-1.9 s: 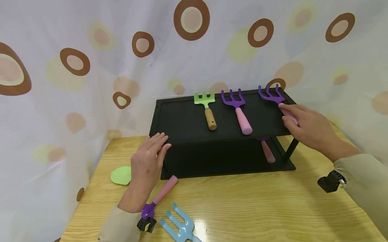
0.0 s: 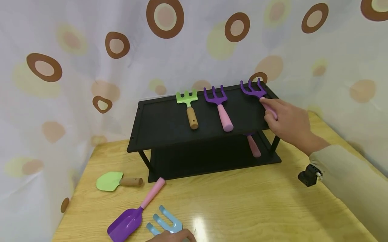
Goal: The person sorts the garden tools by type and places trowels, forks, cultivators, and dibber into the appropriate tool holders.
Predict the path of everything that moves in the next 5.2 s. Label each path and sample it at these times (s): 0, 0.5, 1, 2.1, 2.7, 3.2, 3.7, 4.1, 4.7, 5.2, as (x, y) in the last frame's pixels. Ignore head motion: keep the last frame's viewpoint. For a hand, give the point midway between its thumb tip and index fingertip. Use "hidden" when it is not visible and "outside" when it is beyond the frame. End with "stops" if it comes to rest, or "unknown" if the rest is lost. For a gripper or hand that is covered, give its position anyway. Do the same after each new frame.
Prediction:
light blue garden fork: (174, 228) (183, 223) hidden (170, 158) (157, 132) (151, 124) (144, 119) (146, 120) (150, 119) (153, 116)

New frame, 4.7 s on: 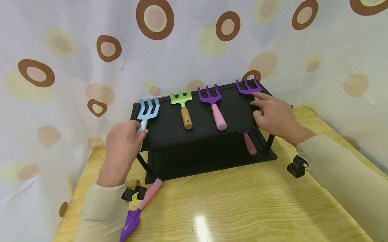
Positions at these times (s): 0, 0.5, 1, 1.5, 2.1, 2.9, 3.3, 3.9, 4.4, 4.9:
purple shovel with pink handle: (139, 210) (139, 210) (139, 210) (139, 210) (139, 210) (148, 197) (149, 195) (153, 193) (175, 193) (171, 194)
left hand: (151, 130) (155, 127) (155, 120) (146, 126) (136, 146) (155, 178) (160, 189) (163, 190) (186, 191) (203, 208)

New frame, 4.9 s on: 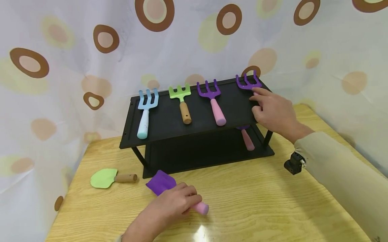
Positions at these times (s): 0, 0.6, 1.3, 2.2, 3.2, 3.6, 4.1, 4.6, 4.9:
purple shovel with pink handle: (170, 190) (188, 189) (195, 189) (195, 190) (202, 173) (204, 163) (205, 152) (205, 139) (206, 136)
left hand: (201, 203) (207, 211) (205, 210) (199, 206) (202, 182) (206, 170) (211, 163) (215, 151) (216, 147)

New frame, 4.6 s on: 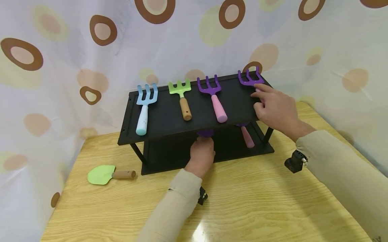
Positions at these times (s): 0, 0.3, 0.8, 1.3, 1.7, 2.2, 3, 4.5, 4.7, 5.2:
green trowel with wooden handle: (111, 175) (111, 175) (111, 175) (111, 175) (111, 175) (111, 175) (114, 174) (114, 183) (113, 185) (134, 180)
left hand: (215, 148) (216, 144) (215, 146) (211, 167) (187, 176) (150, 171) (134, 171) (116, 191) (113, 193) (132, 187)

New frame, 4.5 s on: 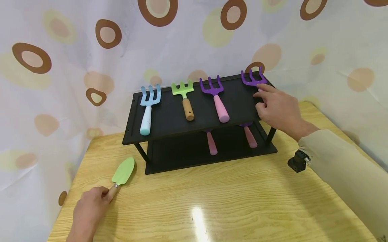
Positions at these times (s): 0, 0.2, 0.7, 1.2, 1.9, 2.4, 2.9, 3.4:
green trowel with wooden handle: (118, 182) (118, 184) (138, 179) (156, 168) (164, 160) (166, 159) (167, 160) (167, 157)
left hand: (121, 190) (118, 192) (136, 186) (155, 177) (171, 166) (170, 162) (171, 179) (175, 178)

